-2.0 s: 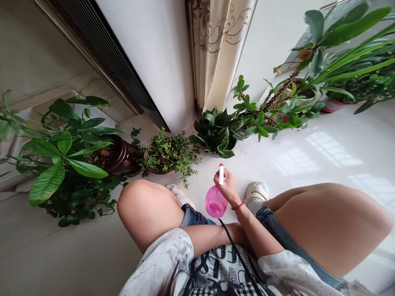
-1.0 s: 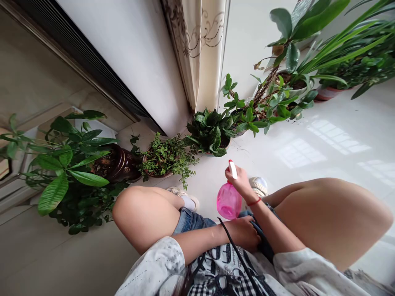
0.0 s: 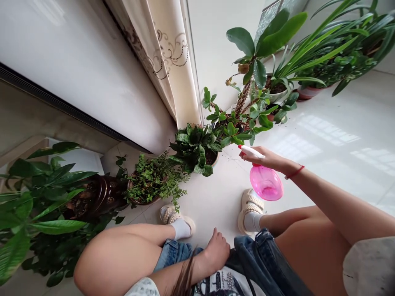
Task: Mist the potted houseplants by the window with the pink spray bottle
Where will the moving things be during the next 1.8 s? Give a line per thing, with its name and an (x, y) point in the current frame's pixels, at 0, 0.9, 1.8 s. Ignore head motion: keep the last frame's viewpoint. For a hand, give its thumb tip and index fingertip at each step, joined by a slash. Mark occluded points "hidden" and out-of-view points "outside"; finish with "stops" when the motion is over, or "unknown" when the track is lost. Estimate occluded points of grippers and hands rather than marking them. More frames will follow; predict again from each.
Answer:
pink spray bottle: (264, 178) (257, 165) (245, 165)
left hand: (226, 254)/(223, 247) (205, 241)/(205, 237) (210, 249)/(212, 245)
right hand: (240, 159)/(243, 160) (242, 149)/(243, 148) (229, 152)/(231, 150)

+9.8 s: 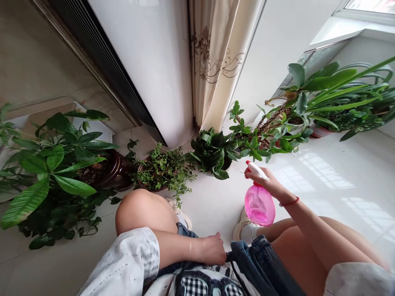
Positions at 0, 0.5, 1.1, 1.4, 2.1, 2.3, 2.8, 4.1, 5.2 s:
pink spray bottle: (259, 201) (258, 193) (254, 185) (255, 180) (256, 190) (256, 190) (254, 190) (226, 195) (225, 204)
right hand: (243, 173)/(245, 175) (246, 167)/(248, 171) (251, 160)/(254, 165) (256, 158)/(258, 163) (255, 168)/(256, 172) (256, 168)/(257, 172) (249, 167)/(251, 171) (217, 169)/(222, 174) (212, 182)/(216, 184)

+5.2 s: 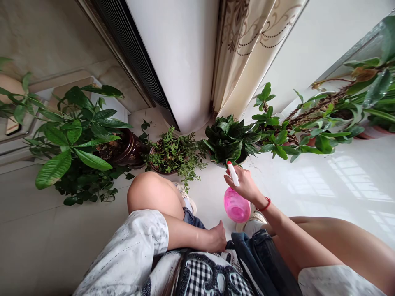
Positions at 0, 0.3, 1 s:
pink spray bottle: (237, 201) (243, 206) (258, 202)
right hand: (226, 176)/(230, 178) (234, 181)/(235, 182) (252, 184)/(249, 181)

